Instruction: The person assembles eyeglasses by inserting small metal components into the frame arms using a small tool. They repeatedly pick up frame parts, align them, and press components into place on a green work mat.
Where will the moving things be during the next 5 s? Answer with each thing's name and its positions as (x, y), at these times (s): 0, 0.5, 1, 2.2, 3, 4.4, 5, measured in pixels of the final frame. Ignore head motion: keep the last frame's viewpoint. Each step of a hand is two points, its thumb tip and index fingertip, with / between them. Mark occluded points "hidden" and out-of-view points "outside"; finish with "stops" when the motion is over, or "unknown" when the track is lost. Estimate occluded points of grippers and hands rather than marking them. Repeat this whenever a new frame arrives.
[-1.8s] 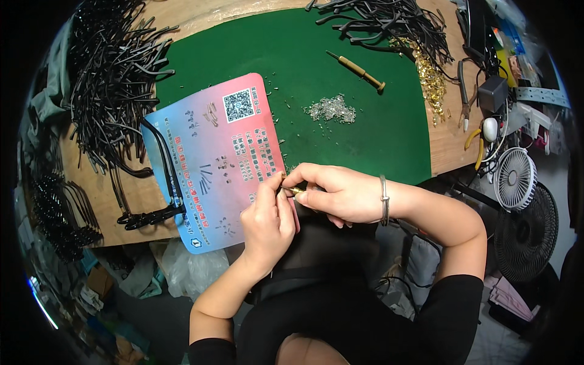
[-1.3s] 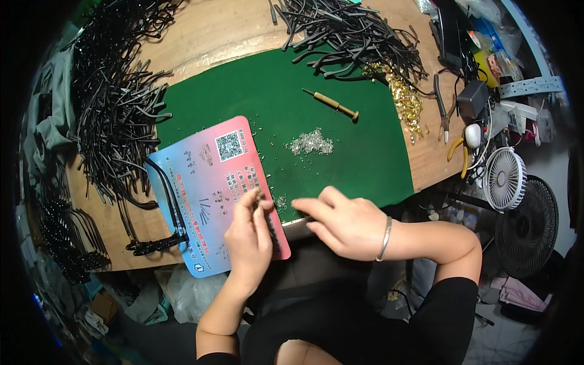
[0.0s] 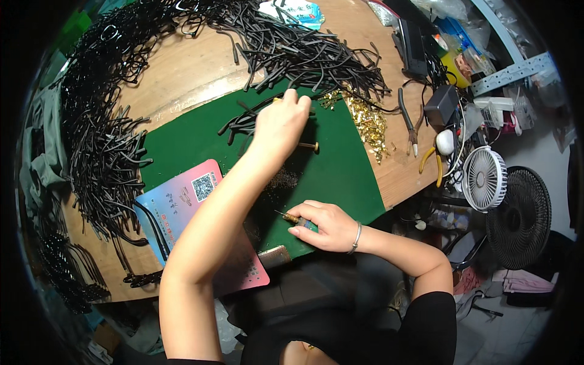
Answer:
electric screwdriver with brass tip: (303, 222) (335, 95) (316, 94) (334, 188) (326, 219) (315, 207) (310, 209)
black eyeglass temple arm: hidden (216, 238) (254, 273) (268, 271) (273, 283) (247, 255) (241, 253)
left hand: (303, 116)/(297, 109) (217, 246)/(211, 234) (248, 252)/(257, 233) (272, 263)/(278, 250) (274, 268)/(279, 254) (249, 254)/(252, 235) (242, 254)/(245, 240)
right hand: (292, 233)/(290, 219) (326, 99)/(332, 97) (317, 100)/(320, 94) (324, 196)/(329, 188) (305, 230)/(314, 222) (303, 223)/(292, 202) (305, 223)/(285, 202)

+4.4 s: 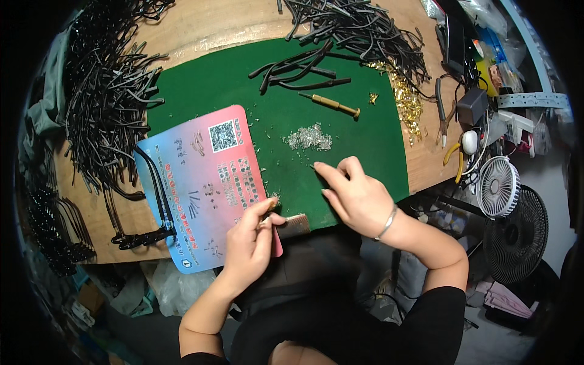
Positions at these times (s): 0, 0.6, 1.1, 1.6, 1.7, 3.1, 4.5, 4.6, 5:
electric screwdriver with brass tip: (347, 177) (339, 178) (296, 222) (291, 221) (290, 219) (278, 219) hidden hidden hidden
black eyeglass temple arm: hidden hidden hidden hidden hidden hidden (245, 230) (228, 234) (225, 238)
black eyeglass temple arm: (262, 222) (255, 218) (259, 216) (263, 213) (264, 213) (264, 217) (268, 198) (266, 208) (263, 213)
black eyeglass front frame: hidden hidden hidden hidden hidden hidden outside outside (230, 18)
left hand: (265, 221)/(271, 199) (257, 220)/(261, 203) (260, 217)/(262, 199) (262, 219)/(263, 196) (264, 218)/(263, 195) (261, 219)/(262, 192) (238, 224)/(238, 167) (238, 221)/(235, 168) (242, 203)/(240, 173)
right hand: (330, 193)/(322, 168) (330, 193)/(315, 166) (295, 232)/(279, 212) (287, 228)/(277, 215) (289, 224)/(274, 211) (280, 225)/(278, 212) outside outside (232, 22)/(240, 18)

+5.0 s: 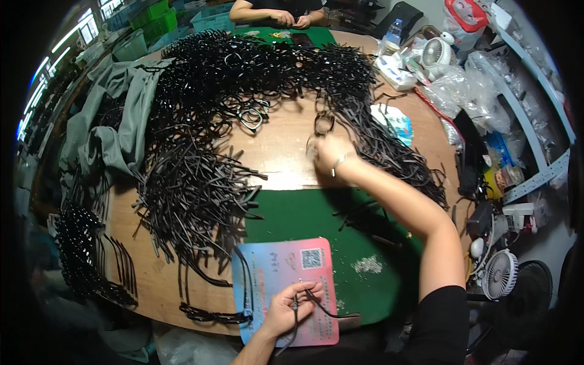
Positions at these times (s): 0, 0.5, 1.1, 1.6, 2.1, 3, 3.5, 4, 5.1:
electric screwdriver with brass tip: hidden (339, 193) (348, 327) (356, 312) (373, 302) (364, 303) (354, 304) (353, 305) (362, 300)
black eyeglass temple arm: (295, 327) (308, 330) (295, 332) (308, 327) (311, 328) (314, 338) (309, 338) (311, 338) (316, 308)
black eyeglass temple arm: (328, 312) (282, 312) (262, 304) (274, 314) (293, 321) (294, 317) (290, 296) (290, 297) (284, 270)
black eyeglass front frame: (312, 153) (325, 204) (326, 326) (329, 328) (323, 331) (324, 335) (321, 338) (322, 337) (320, 304)
black eyeglass front frame: (323, 113) (324, 148) (324, 148) (324, 148) (324, 148) hidden hidden hidden hidden
left hand: (314, 304)/(314, 283) (307, 301)/(306, 298) (302, 301)/(301, 297) (309, 301)/(308, 298) (315, 303)/(316, 299) (320, 306)/(323, 302) (320, 303)/(322, 300) (320, 302)/(322, 299) (312, 272)/(312, 266)
right hand: (314, 158)/(318, 154) (348, 201)/(345, 197) (338, 334)/(340, 329) (347, 323)/(341, 300) (364, 315)/(356, 300) (355, 315)/(343, 302) (346, 317)/(333, 306) (344, 318)/(333, 306) (351, 315)/(345, 298)

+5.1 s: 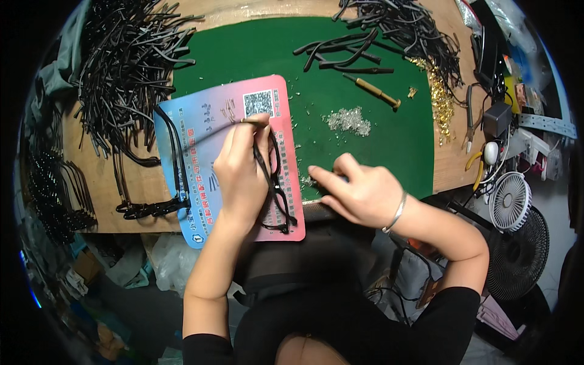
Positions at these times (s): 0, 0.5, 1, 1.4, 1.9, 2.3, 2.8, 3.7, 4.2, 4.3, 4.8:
electric screwdriver with brass tip: (342, 179) (355, 177) (348, 183) (357, 190) (347, 196) (325, 205) (326, 206) (319, 205) (321, 210) (342, 198) (325, 186)
black eyeglass temple arm: (271, 187) (198, 226) (274, 290) (247, 276) (259, 270) (269, 242) (258, 267) (263, 265) (253, 250) (247, 229) (196, 237)
black eyeglass temple arm: (219, 130) (223, 115) (212, 119) (198, 109) (216, 100) (203, 95) (202, 94) (203, 95) (214, 77) (218, 66) (148, 247)
black eyeglass front frame: (276, 181) (272, 177) (267, 177) (267, 175) (272, 173) (272, 161) (273, 162) (275, 160) (277, 158) (277, 156) (138, 223)
left hand: (263, 130)/(262, 122) (244, 192)/(251, 181) (282, 241)/(286, 237) (283, 230)/(280, 227) (285, 225)/(280, 222) (290, 218)/(284, 215) (290, 215)/(285, 211) (290, 213)/(285, 212) (291, 215)/(282, 212) (293, 213)/(280, 205) (214, 261)/(208, 255)
right hand: (327, 201)/(317, 173) (342, 191)/(330, 171) (338, 195)/(321, 175) (342, 203)/(325, 186) (332, 213)/(315, 197) (322, 222)/(301, 211) (323, 222)/(305, 211) (323, 213)/(298, 199) (323, 216)/(306, 194) (338, 209)/(327, 178) (329, 200)/(317, 177)

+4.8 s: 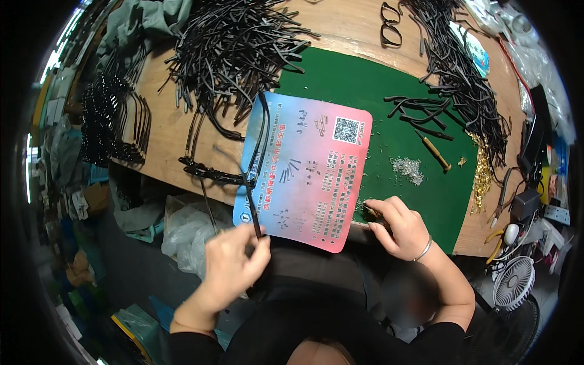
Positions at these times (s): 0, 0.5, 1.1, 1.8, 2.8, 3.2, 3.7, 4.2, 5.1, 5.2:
electric screwdriver with brass tip: (374, 213) (380, 216) (439, 214) (463, 163) (461, 200) (405, 227) (405, 223) (387, 225) (409, 208) (409, 207)
black eyeglass front frame: (219, 174) (236, 171) stops
black eyeglass temple arm: hidden hidden (254, 117) (339, 228) (352, 229) (363, 242) (365, 240) (353, 241) (344, 222) (344, 222)
left hand: (259, 238)/(255, 232) (232, 123)/(229, 119) (265, 129)/(264, 133) (340, 215)/(350, 203) (354, 231)/(363, 216) (363, 244)/(375, 233) (365, 241)/(373, 236) (351, 240)/(366, 230) (345, 214)/(353, 200) (344, 214)/(352, 201)
right hand: (373, 226)/(371, 204) (376, 226)/(376, 205) (429, 217)/(431, 212) (458, 166)/(461, 163) (445, 201)/(446, 193) (385, 233)/(384, 227) (379, 233)/(377, 228) (372, 236)/(379, 215) (399, 216)/(400, 188) (398, 216)/(400, 187)

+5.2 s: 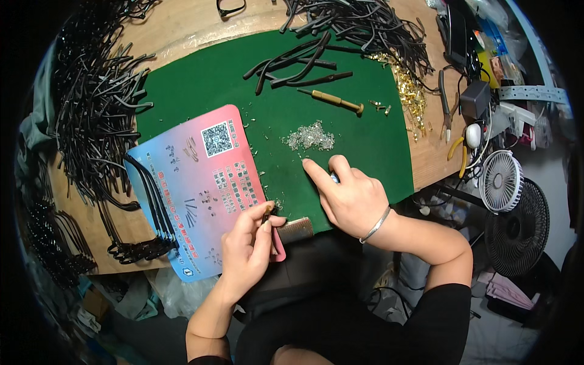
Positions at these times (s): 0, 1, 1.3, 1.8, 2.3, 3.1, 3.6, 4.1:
electric screwdriver with brass tip: (334, 177) (290, 220) (290, 219) (310, 196) (352, 183) (356, 198) (327, 221) (323, 218)
black eyeglass temple arm: (271, 231) (266, 218) (265, 219) (273, 186) (330, 59) (291, 219) (267, 311) (267, 298)
black eyeglass temple arm: (320, 80) (320, 80) (320, 80) (320, 80) (342, 58) (291, 238) (292, 244) (293, 238)
left hand: (266, 223)/(268, 204) (266, 218)/(263, 198) (264, 216)/(264, 197) (270, 189)/(267, 166) (327, 67)/(319, 55) (292, 241)/(303, 220) (288, 249)/(300, 232) (291, 244)/(301, 226)
right hand: (327, 191)/(310, 164) (289, 225)/(274, 211) (285, 225)/(269, 211) (309, 213)/(302, 184) (347, 191)/(340, 171) (335, 215)/(338, 208) (309, 234)/(308, 226) (297, 228)/(290, 216)

